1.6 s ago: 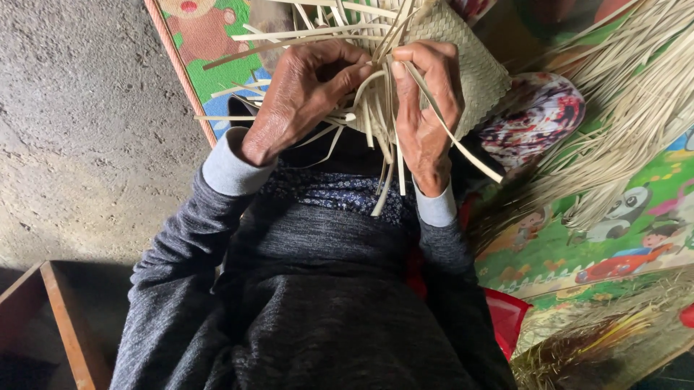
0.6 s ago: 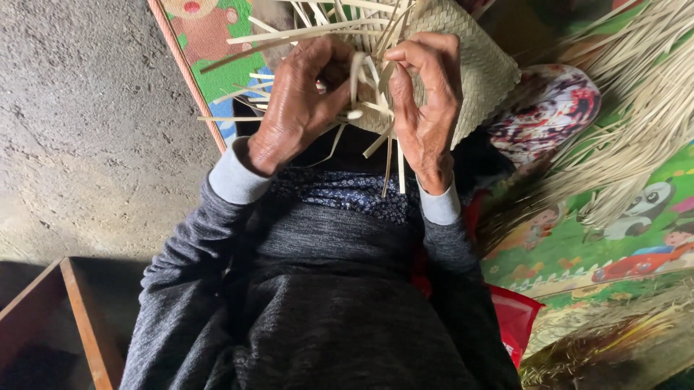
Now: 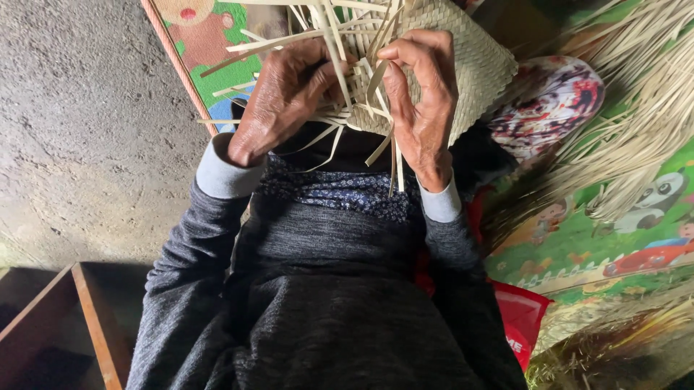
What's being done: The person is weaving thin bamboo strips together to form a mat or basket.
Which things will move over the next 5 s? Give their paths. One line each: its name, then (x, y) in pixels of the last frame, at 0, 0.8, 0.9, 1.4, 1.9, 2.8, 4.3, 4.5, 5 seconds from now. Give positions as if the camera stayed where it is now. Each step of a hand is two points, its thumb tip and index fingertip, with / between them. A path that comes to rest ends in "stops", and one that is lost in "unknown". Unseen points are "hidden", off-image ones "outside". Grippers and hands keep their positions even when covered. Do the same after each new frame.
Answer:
left hand: (345, 72)/(352, 70) (365, 86)/(359, 68) (366, 92)/(362, 72) (336, 68)/(339, 51) (290, 50)/(276, 36) (346, 63)/(351, 57) (356, 84)/(357, 81) (351, 69)/(355, 85) (355, 81)/(356, 86)
right hand: (381, 63)/(380, 51) (372, 62)/(369, 49) (367, 59)/(367, 49) (367, 60)/(355, 43) (368, 69)/(367, 42) (366, 69)/(361, 51) (360, 69)/(357, 71) (362, 75)/(359, 73) (360, 58)/(360, 53)

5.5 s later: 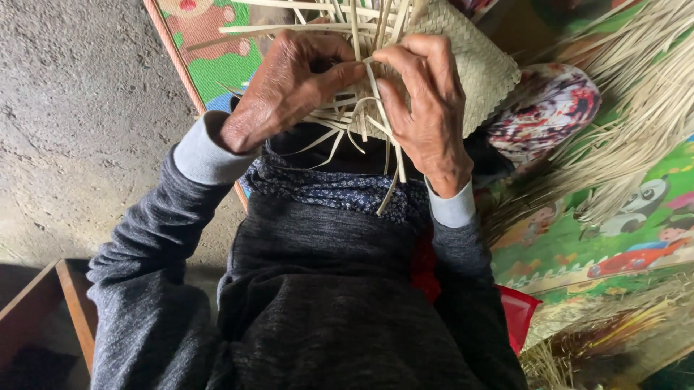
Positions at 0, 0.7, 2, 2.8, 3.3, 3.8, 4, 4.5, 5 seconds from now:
partly woven bamboo basket: (418, 62) (418, 63) (411, 65) stops
left hand: (362, 78)/(362, 79) (366, 78)/(371, 66) (386, 117)/(340, 51) (349, 73)/(354, 73) (352, 77)/(360, 73) (344, 59)/(345, 49) (350, 65)/(348, 56) (362, 76)/(359, 76) (343, 71)/(344, 65)
right hand: (379, 74)/(376, 52) (372, 64)/(381, 23) (364, 41)/(377, 45) (342, 104)/(370, 105) (362, 84)/(369, 91) (363, 84)/(377, 95) (363, 84)/(376, 93) (360, 105)/(370, 100) (348, 117)/(354, 102)

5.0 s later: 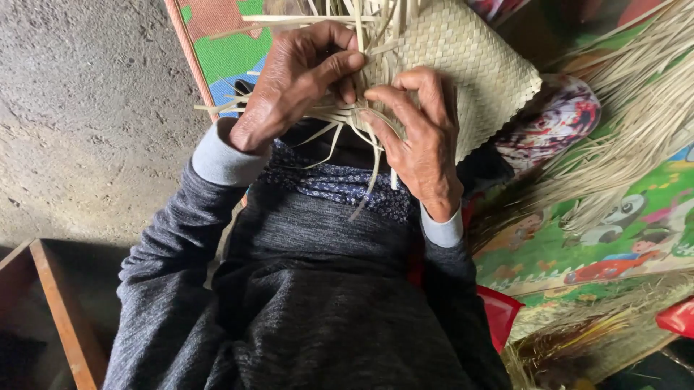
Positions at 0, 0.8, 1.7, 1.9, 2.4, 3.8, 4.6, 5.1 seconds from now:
left hand: (361, 64)/(363, 58) (361, 53)/(368, 66) (360, 55)/(359, 61) (359, 56)/(358, 62) (359, 66)/(360, 70) (354, 71)/(363, 63) (354, 72)/(363, 63) (354, 66)/(355, 70)
right hand: (361, 111)/(369, 97) (397, 51)/(384, 26) (383, 73)/(384, 40) (380, 69)/(382, 37) (385, 75)/(409, 29) (381, 66)/(383, 53) (376, 76)/(370, 49) (384, 90)/(367, 81)

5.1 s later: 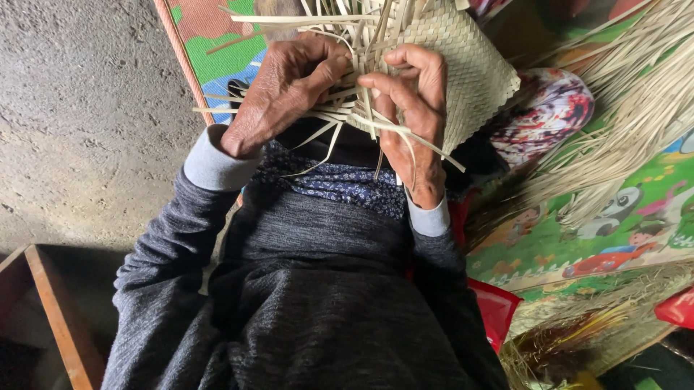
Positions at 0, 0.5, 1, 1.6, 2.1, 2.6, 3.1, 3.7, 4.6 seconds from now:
left hand: (346, 67)/(347, 71) (355, 75)/(354, 66) (347, 74)/(343, 55) (350, 67)/(355, 70) (354, 83)/(354, 67) (353, 96)/(346, 62) (354, 88)/(349, 54) (358, 86)/(358, 74) (361, 74)/(362, 74)
right hand: (377, 91)/(359, 82) (375, 82)/(372, 71) (370, 102)/(377, 68) (374, 82)/(364, 63) (377, 93)/(376, 65) (366, 85)/(363, 64) (366, 85)/(357, 60) (369, 118)/(372, 122) (368, 121)/(370, 108)

